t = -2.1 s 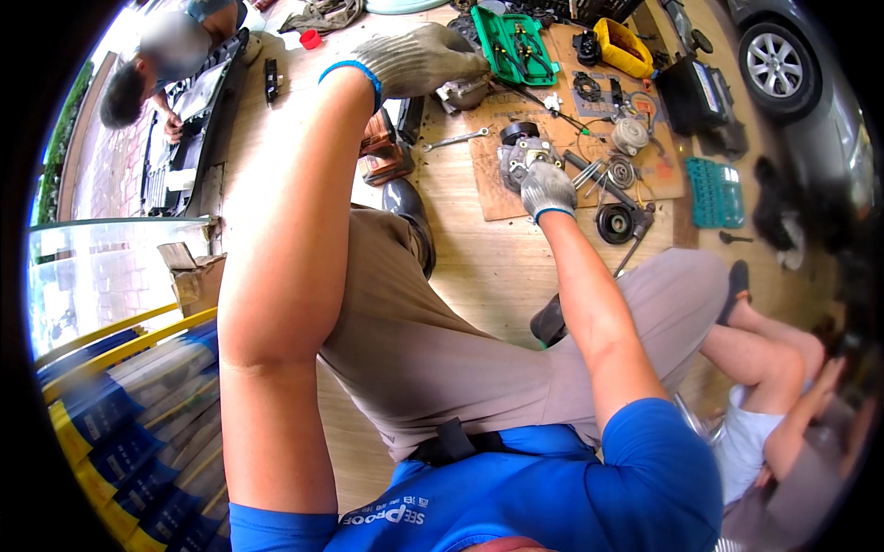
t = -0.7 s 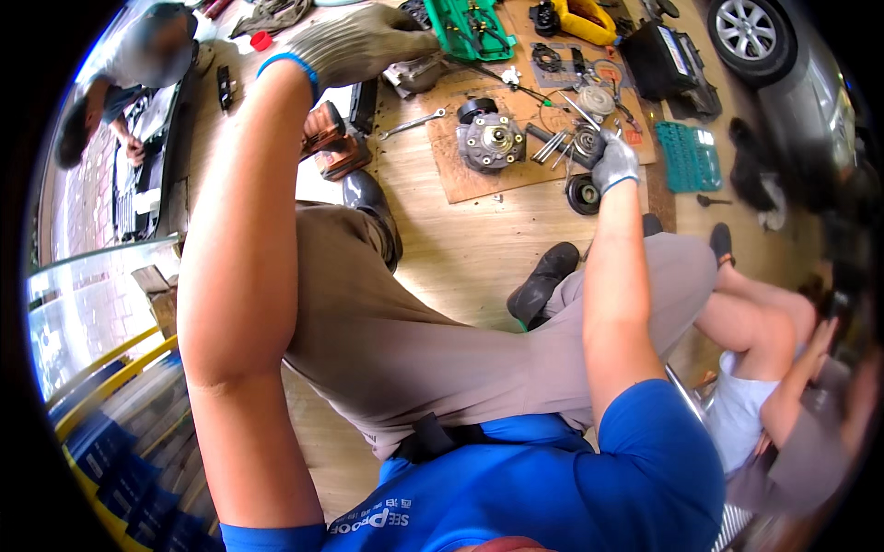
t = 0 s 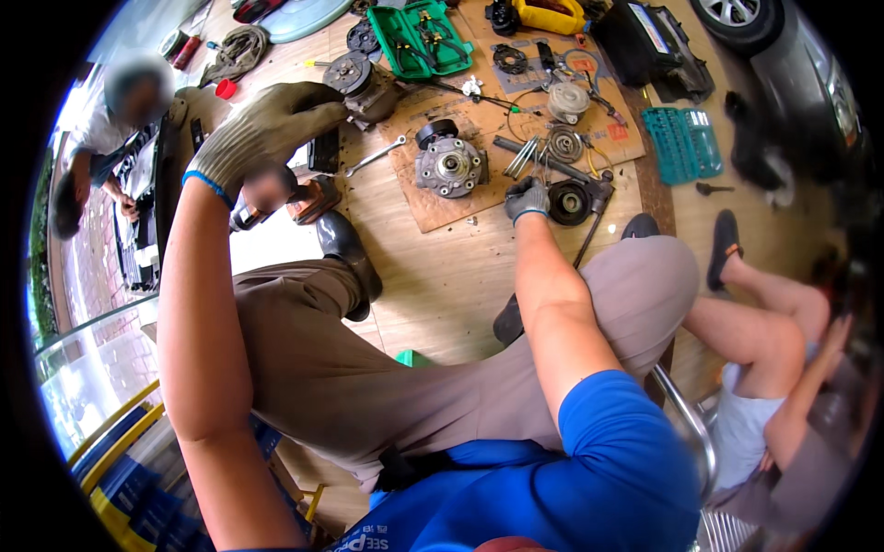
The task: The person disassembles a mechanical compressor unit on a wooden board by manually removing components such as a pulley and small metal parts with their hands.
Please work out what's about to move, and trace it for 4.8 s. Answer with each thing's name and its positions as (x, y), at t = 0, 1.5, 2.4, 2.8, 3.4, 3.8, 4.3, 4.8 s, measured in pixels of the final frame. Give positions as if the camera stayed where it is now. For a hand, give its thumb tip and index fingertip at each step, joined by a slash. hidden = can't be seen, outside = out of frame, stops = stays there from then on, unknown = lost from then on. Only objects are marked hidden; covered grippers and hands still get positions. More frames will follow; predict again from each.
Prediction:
black ring-shaped clutch coil: (437, 132) (437, 132) (437, 132) (437, 132) (439, 144) (439, 124) (424, 140) (420, 146)
long silver bolt: hidden (510, 184) (522, 157) hidden hidden hidden hidden hidden
left hand: (331, 118)/(335, 101) (350, 112)/(341, 102) (353, 118)/(343, 118) (377, 128)/(379, 141) (414, 174)/(436, 177) (413, 161)/(427, 155) (404, 181)/(419, 173) (393, 185)/(414, 180)
right hand: (533, 176)/(531, 181) (512, 198)/(520, 198) (511, 169)/(507, 177) (492, 150)/(493, 158) (482, 177)/(472, 169) (479, 150)/(472, 134) (470, 161)/(464, 141) (475, 159)/(465, 139)

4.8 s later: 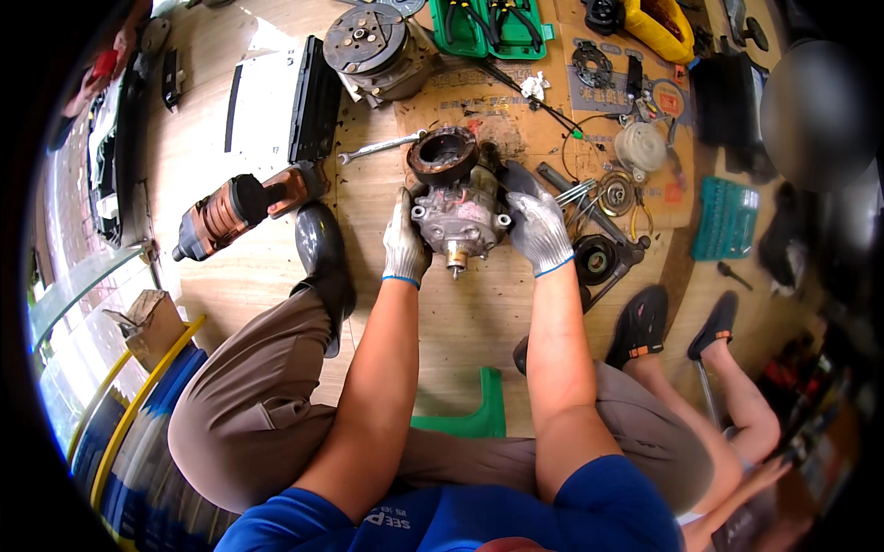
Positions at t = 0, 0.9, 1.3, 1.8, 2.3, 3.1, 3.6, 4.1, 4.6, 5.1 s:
silver metal compressor body: (460, 218) (458, 233) (473, 218) (477, 216) (477, 222) stops
black ring-shaped clutch coil: (445, 155) (450, 177) (509, 206) (527, 263) (515, 267) (497, 283) (506, 286) (507, 283) (501, 281) (495, 286)
left hand: (398, 189)/(425, 183) (422, 198)/(432, 191) (450, 198)/(447, 189) (453, 205)/(447, 195) (455, 213)/(448, 202) (459, 218)/(449, 200) (409, 200)/(446, 194) (395, 204)/(437, 194) unknown
right hand: (512, 197)/(506, 163) (449, 176)/(477, 166) (519, 199)/(526, 179) (526, 270)/(518, 265) (512, 270)/(497, 274) (496, 278)/(469, 280) (507, 286)/(478, 287) (508, 286)/(480, 288) (499, 279)/(473, 287) (488, 279)/(466, 297)

